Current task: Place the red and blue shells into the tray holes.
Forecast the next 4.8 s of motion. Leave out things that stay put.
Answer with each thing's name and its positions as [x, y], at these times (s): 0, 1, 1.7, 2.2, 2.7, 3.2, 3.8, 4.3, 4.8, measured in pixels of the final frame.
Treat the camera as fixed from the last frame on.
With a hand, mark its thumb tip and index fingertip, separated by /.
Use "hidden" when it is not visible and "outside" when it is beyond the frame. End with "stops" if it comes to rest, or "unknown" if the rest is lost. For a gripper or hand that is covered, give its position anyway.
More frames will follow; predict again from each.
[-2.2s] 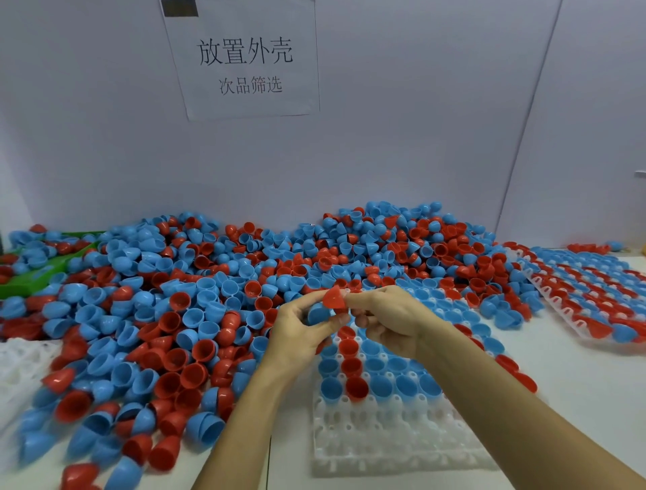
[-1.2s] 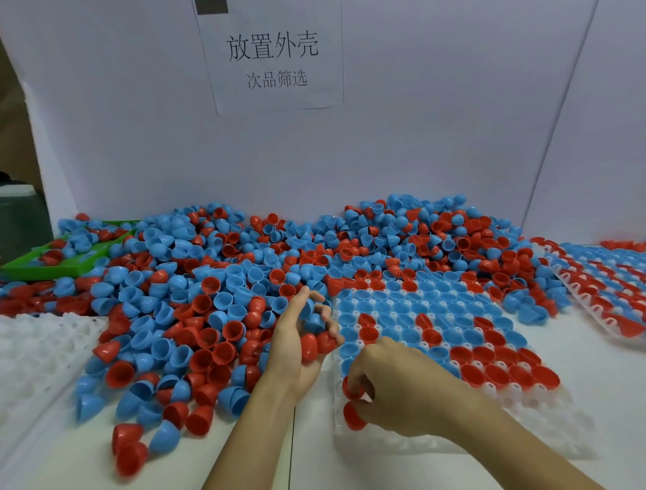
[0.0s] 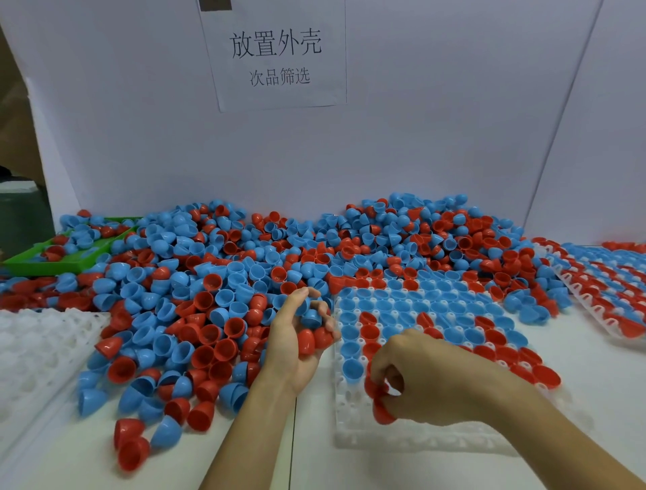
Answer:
red shell: [384, 411] [357, 419] stops
red shell: [373, 386] [351, 392] stops
blue shell: hidden hidden [323, 318] [346, 313] [346, 301] [391, 389] [386, 417] stops
blue shell: hidden hidden hidden [335, 297] [356, 331] [381, 370] [378, 392] stops
red shell: [305, 343] [304, 342] [315, 348] [317, 351] [315, 349] [313, 347] [317, 343] [322, 324] [347, 309]
red shell: [323, 337] [323, 338] [333, 347] [331, 347] [331, 344] [326, 341] [330, 340] [329, 321] [327, 301]
left hand: [313, 290]/[320, 296] [313, 290]/[320, 297] [316, 290]/[350, 296] [338, 292]/[343, 287] [352, 308]/[350, 282] [323, 311]/[333, 286] [324, 333]/[337, 294] [321, 299]/[342, 296] [333, 295]/[341, 293]
right hand: [373, 399]/[366, 384] [355, 394]/[353, 383] [319, 315]/[306, 293] [353, 303]/[336, 294] [346, 295]/[346, 302] [382, 379]/[380, 381] [376, 397]/[367, 383] [325, 327]/[321, 310] [348, 300]/[354, 302]

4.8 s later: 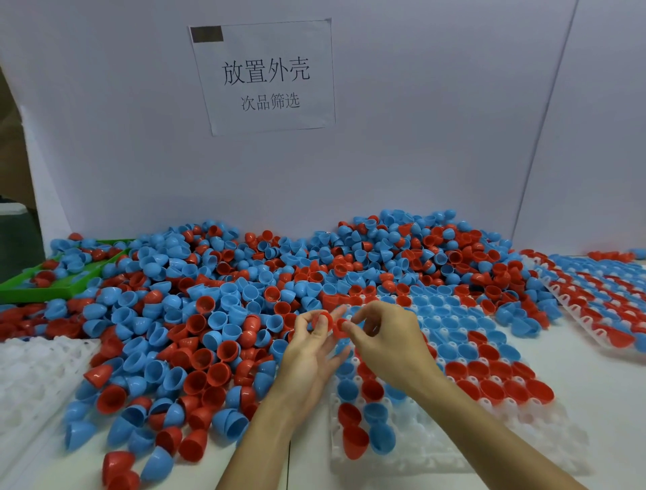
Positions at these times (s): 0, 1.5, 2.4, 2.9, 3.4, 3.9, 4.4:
red shell: [340, 328] [412, 439] hidden hidden hidden hidden hidden
red shell: [321, 320] [399, 413] [399, 413] [399, 413] [399, 413] [399, 413] hidden
few red shells: hidden hidden [337, 293] [322, 265] [305, 294] [306, 281] [322, 283]
left hand: [326, 315]/[334, 312] [300, 310]/[318, 308] [340, 295]/[335, 288] [316, 259]/[324, 261] [289, 288]/[292, 286] [313, 282]/[311, 276] [323, 290]/[320, 278]
right hand: [341, 319]/[347, 322] [407, 391]/[402, 388] [515, 331]/[508, 314] [520, 330]/[512, 322] [513, 310]/[502, 304] [505, 340]/[503, 347] [533, 354]/[522, 362]

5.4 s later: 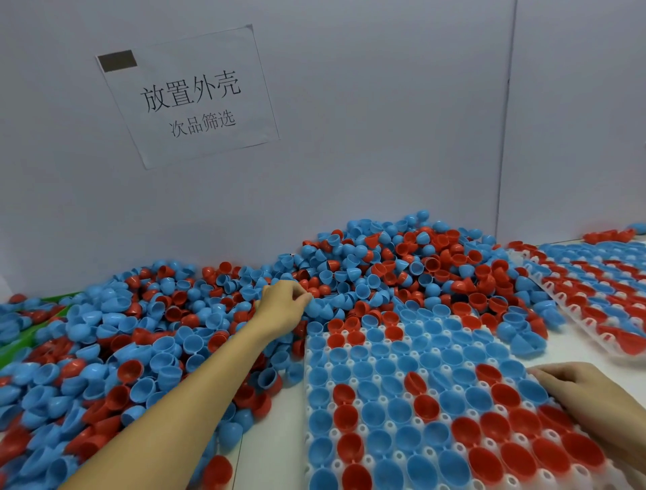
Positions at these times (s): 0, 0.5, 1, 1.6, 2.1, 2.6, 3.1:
handful of red and blue shells: hidden hidden hidden [296, 283] [287, 307] [273, 342] [250, 398]
left hand: [309, 291]/[308, 303] [272, 290]/[260, 269] [318, 304]/[298, 267] [305, 293]/[295, 281] unknown

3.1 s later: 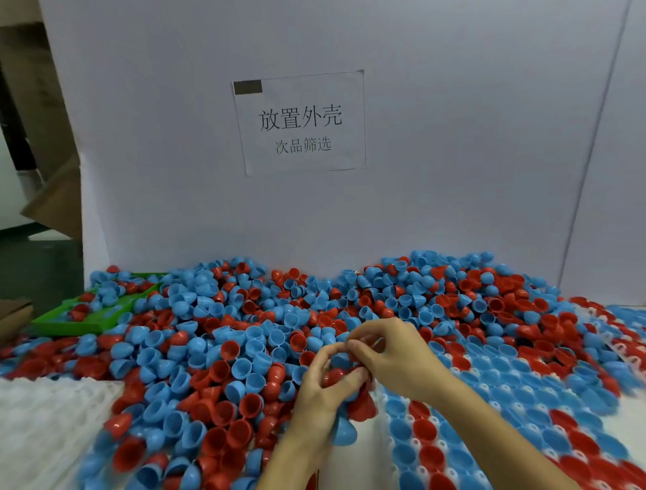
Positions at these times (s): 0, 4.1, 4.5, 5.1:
red shell: hidden hidden [337, 391] [351, 399]
red shell: hidden hidden [345, 364] [357, 370]
right hand: [346, 339]/[341, 339] outside [391, 361]/[382, 365] [365, 352]/[386, 365]

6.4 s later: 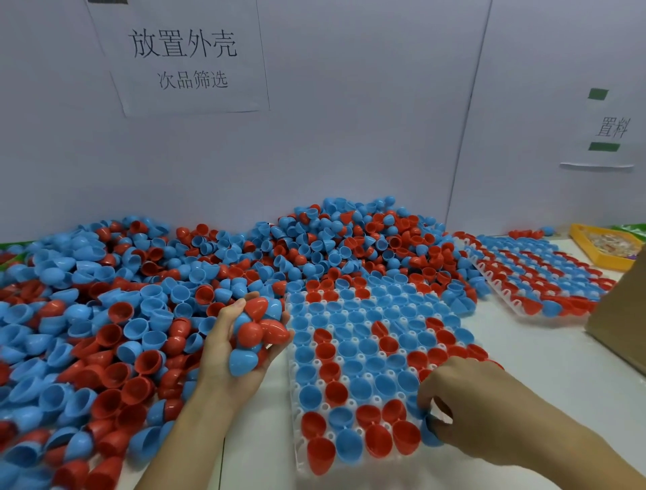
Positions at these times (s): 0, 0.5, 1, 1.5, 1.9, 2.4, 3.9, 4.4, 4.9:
handful of red and blue shells: [255, 331] [257, 330] [264, 341] [264, 335] [262, 338] [270, 345] [268, 346] [269, 344] [274, 345]
red shell: [249, 334] [250, 334] [261, 337] [271, 334] [279, 332] [290, 329] [457, 426] [462, 429] [462, 429]
red shell: [255, 308] [257, 308] [270, 310] [275, 288] [271, 289] [274, 314] [441, 402] stops
left hand: [251, 300]/[262, 293] [252, 300]/[263, 294] [263, 302]/[279, 295] [268, 302]/[278, 298] [264, 303]/[279, 300] [276, 310]/[290, 309] [272, 310]/[288, 304] [272, 309]/[287, 304] [287, 316]/[293, 299]
right hand: [408, 427]/[395, 399] [406, 375]/[401, 379] [254, 312]/[252, 299] [286, 266]/[290, 263] [265, 293]/[269, 293] [285, 315]/[271, 310] [439, 417]/[425, 400] [441, 388]/[426, 381] [306, 320]/[299, 303]

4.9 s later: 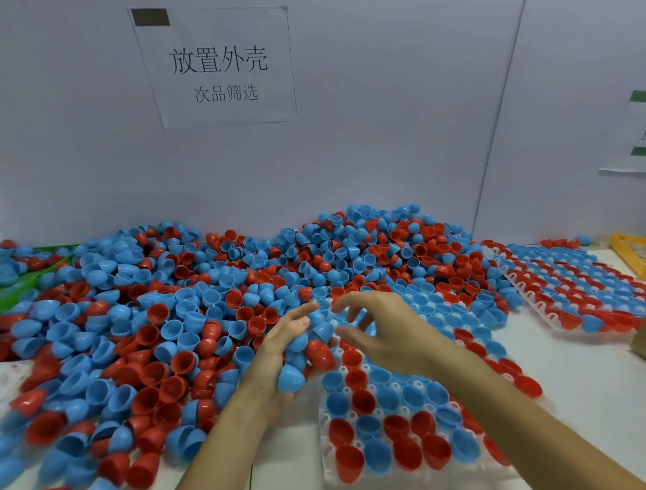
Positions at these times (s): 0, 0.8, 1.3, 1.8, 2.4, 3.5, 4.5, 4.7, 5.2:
blue shell: [322, 329] [361, 323] [524, 415] [519, 443] [524, 444] hidden [521, 441] [521, 441] hidden
blue shell: hidden [353, 307] [509, 394] [499, 418] [501, 416] [499, 422] [500, 418] [500, 418] hidden
left hand: [316, 322]/[321, 306] [314, 321]/[325, 302] [304, 322]/[319, 303] [306, 323]/[320, 305] [306, 322]/[318, 304] [306, 320]/[318, 305] [307, 320]/[320, 303] [305, 320]/[318, 303] [296, 307]/[309, 307]
right hand: [334, 328]/[327, 311] [358, 317]/[352, 311] [512, 406]/[505, 401] [495, 438]/[479, 418] [479, 418]/[467, 409] [470, 436]/[462, 415] [468, 399]/[459, 393] [402, 348]/[386, 344] [311, 338]/[307, 315]

